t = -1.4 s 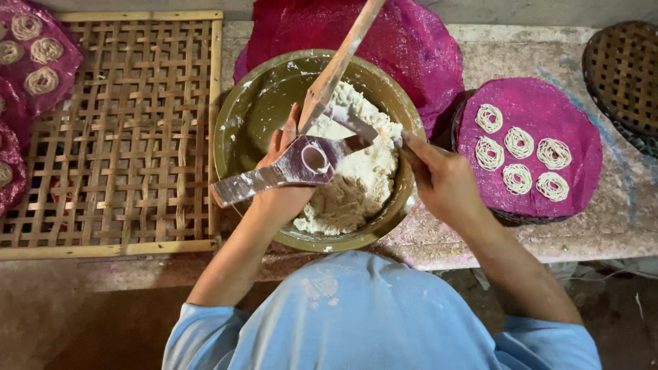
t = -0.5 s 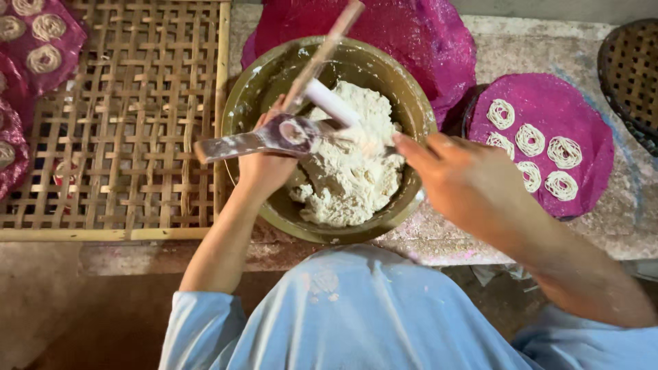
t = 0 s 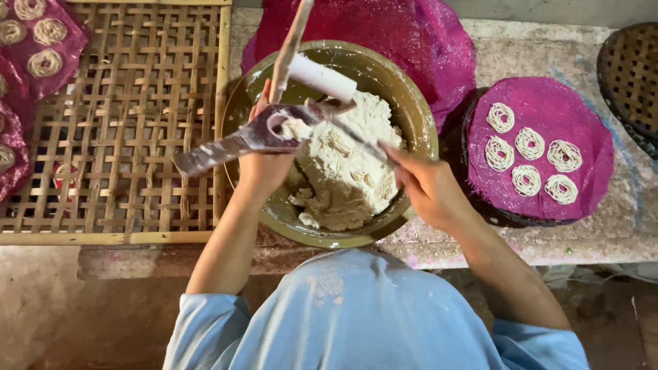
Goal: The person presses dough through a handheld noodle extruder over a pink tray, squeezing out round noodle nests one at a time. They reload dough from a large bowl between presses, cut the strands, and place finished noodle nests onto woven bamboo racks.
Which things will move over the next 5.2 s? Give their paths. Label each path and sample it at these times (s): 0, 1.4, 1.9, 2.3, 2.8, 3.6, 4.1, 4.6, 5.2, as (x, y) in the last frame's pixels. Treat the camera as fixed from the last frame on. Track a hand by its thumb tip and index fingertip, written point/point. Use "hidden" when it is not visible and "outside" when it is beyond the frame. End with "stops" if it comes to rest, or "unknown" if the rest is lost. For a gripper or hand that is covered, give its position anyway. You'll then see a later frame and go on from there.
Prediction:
wooden handheld noodle press: (286, 127) (365, 199) (462, 223) (601, 189) outside (567, 170) (538, 140) (545, 133) (536, 120)
thin metal dough knife: (358, 139) hidden (324, 189) stops
left hand: (305, 131)/(293, 104) (377, 230)/(390, 189) (464, 261)/(478, 235) (555, 116)/(549, 103) (485, 130)/(483, 114) (502, 91)/(546, 86) (462, 80)/(485, 91) (467, 76)/(490, 84) (477, 106)/(478, 118)
right hand: (392, 182)/(372, 153) (492, 153)/(456, 109) (507, 254)/(509, 200) (622, 244)/(580, 225) outside/(645, 205) (599, 177)/(568, 209) (570, 148)/(568, 177) (572, 139)/(576, 167) (572, 132)/(562, 151)

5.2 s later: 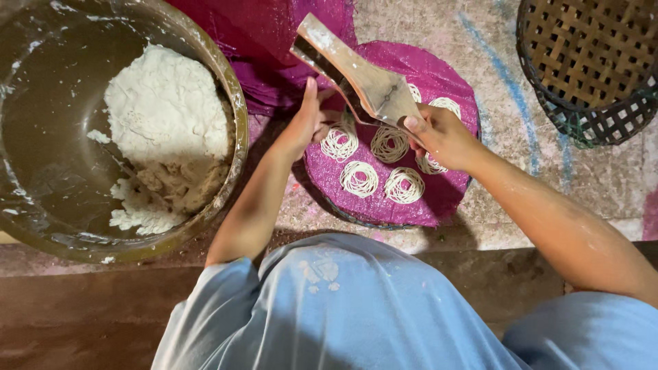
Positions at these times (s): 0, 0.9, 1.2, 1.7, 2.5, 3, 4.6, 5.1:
wooden handheld noodle press: (378, 98) (387, 82) (384, 68) (400, 62) (405, 51) (407, 27) (410, 73) (131, 346)
left hand: (309, 77)/(336, 87) outside/(318, 15) outside outside/(357, 8) outside outside (369, 59)/(390, 3) (114, 281)/(169, 267)
right hand: (410, 116)/(413, 136) (419, 89)/(428, 123) (419, 79)/(425, 112) (429, 73)/(429, 94) (439, 55)/(435, 94) (430, 39)/(434, 52) (442, 134)/(463, 112) outside/(222, 339)

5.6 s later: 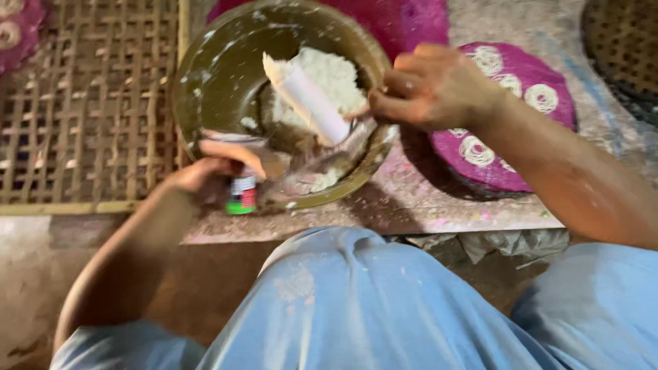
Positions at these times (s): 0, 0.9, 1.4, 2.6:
wooden handheld noodle press: (283, 154) (196, 135) (202, 137) (235, 101)
thin metal dough knife: (286, 147) (283, 140) (297, 173) (275, 70)
left hand: (237, 168)/(265, 168) (224, 122)/(199, 97) (227, 126)/(194, 90) (252, 108)/(237, 68)
right hand: (389, 106)/(377, 98) (308, 137)/(307, 131) (318, 180)/(309, 171) (322, 87)/(322, 78)

